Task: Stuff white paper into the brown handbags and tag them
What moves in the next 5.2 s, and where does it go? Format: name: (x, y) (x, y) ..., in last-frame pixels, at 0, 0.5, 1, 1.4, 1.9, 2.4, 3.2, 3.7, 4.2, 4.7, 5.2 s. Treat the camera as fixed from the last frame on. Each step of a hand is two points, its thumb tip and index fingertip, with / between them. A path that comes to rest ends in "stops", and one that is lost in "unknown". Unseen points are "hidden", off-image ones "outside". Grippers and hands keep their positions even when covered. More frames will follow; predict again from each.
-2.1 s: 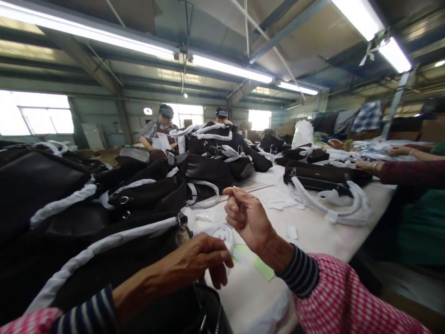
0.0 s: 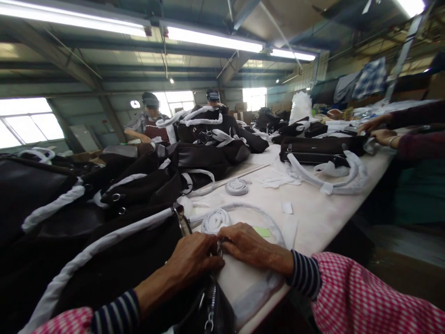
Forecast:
left hand: (218, 259)/(214, 256) (219, 258)/(219, 254) (214, 241)/(212, 248) (212, 236)/(207, 247) (212, 240)/(215, 246) (214, 243)/(210, 248) (216, 242)/(211, 246) (213, 239)/(208, 244) stops
right hand: (226, 245)/(219, 244) (225, 239)/(221, 244) (223, 231)/(221, 235) (227, 227)/(226, 231) (227, 231)/(223, 231) (222, 235)/(221, 232) (230, 246)/(222, 232) (225, 237)/(219, 231) (230, 236)/(220, 229) (230, 251)/(216, 233) (227, 249)/(218, 234)

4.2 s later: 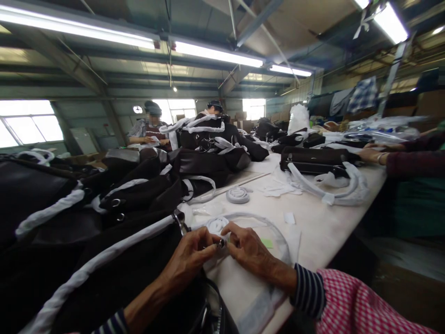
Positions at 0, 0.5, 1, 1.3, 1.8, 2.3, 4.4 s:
dark brown handbag with white-wrapped handles: (129, 276) (129, 276) (129, 276) (129, 276) (129, 276) (129, 276) (112, 312)
coiled white-wrapped strap with metal clasps: (218, 227) (218, 227) (218, 227) (217, 228) (217, 227) (217, 228) (206, 230)
left hand: (219, 246)/(207, 252) (217, 246)/(207, 252) (218, 248)/(208, 253) (219, 255)/(212, 257) (218, 257)/(214, 248) (214, 259)/(212, 255) unknown
right hand: (232, 246)/(222, 238) (233, 263)/(219, 243) (230, 260)/(221, 244) (227, 253)/(221, 246) (225, 248)/(219, 246) (226, 257)/(218, 249) (196, 260)/(195, 256)

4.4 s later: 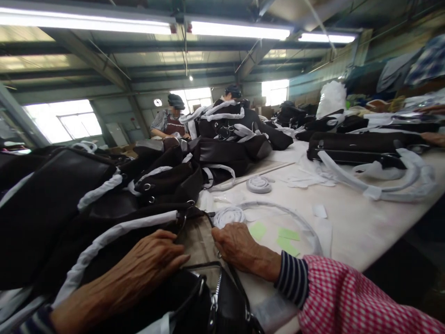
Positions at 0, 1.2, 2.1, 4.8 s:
dark brown handbag with white-wrapped handles: (153, 278) (151, 290) (156, 279) (159, 279)

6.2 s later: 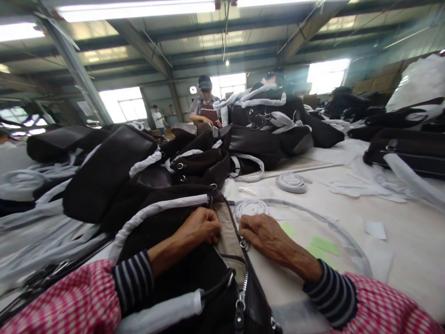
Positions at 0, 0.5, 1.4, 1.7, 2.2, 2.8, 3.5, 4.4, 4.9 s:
dark brown handbag with white-wrapped handles: (188, 267) (185, 269) (188, 271) (187, 268) (181, 262) (179, 247) (177, 252) stops
coiled white-wrapped strap with metal clasps: (251, 210) (251, 210) (251, 210) (251, 210) (251, 210) (249, 213) (246, 218) (248, 226) (249, 227)
left hand: (219, 228)/(218, 230) (216, 231)/(215, 231) (217, 236)/(219, 238) (216, 237)/(225, 237) (215, 228)/(216, 235) (230, 213)/(228, 214) (230, 214)/(230, 212) (231, 220)/(228, 224) (230, 224)/(231, 227)
right hand: (243, 231)/(244, 237) (241, 240)/(244, 238) (235, 238)/(237, 241) (235, 239)/(236, 243) (234, 235)/(235, 234) (232, 214)/(227, 217) (231, 204)/(235, 206) (227, 218)/(232, 224) (227, 218)/(232, 224)

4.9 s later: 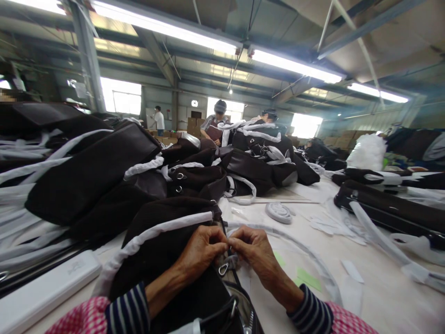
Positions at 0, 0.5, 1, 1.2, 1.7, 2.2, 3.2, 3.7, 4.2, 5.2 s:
dark brown handbag with white-wrapped handles: (177, 274) (177, 274) (177, 274) (177, 274) (177, 274) (177, 274) (176, 271) (167, 281) (166, 280) (167, 276)
coiled white-wrapped strap with metal clasps: (235, 252) (237, 252) (236, 253) (236, 253) (236, 252) (237, 253) (239, 244) (239, 242) (241, 240) (245, 217)
left hand: (228, 247)/(228, 250) (232, 245)/(228, 250) (234, 241)/(227, 248) (233, 244)/(227, 250) (235, 245)/(227, 251) (234, 248)/(227, 254) outside/(252, 321) outside/(238, 329) outside/(236, 328) outside/(234, 331)
right hand: (227, 240)/(231, 247) (228, 240)/(233, 245) (230, 236)/(233, 242) (230, 238)/(233, 245) (231, 241)/(233, 247) (229, 244)/(234, 249) (241, 257)/(237, 246) (238, 259)/(241, 237) (244, 260)/(235, 228) (242, 236)/(236, 206)

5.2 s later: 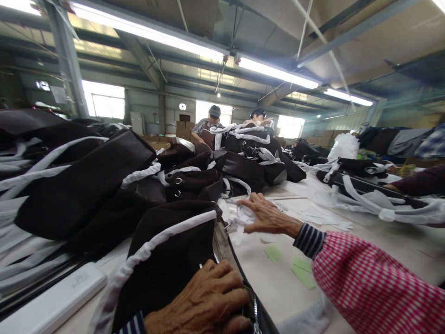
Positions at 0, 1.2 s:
coiled white-wrapped strap with metal clasps: (243, 215) (246, 235)
left hand: (249, 328)/(245, 316) (227, 279)/(245, 257)
right hand: (243, 233)/(235, 206) (234, 228)/(234, 229)

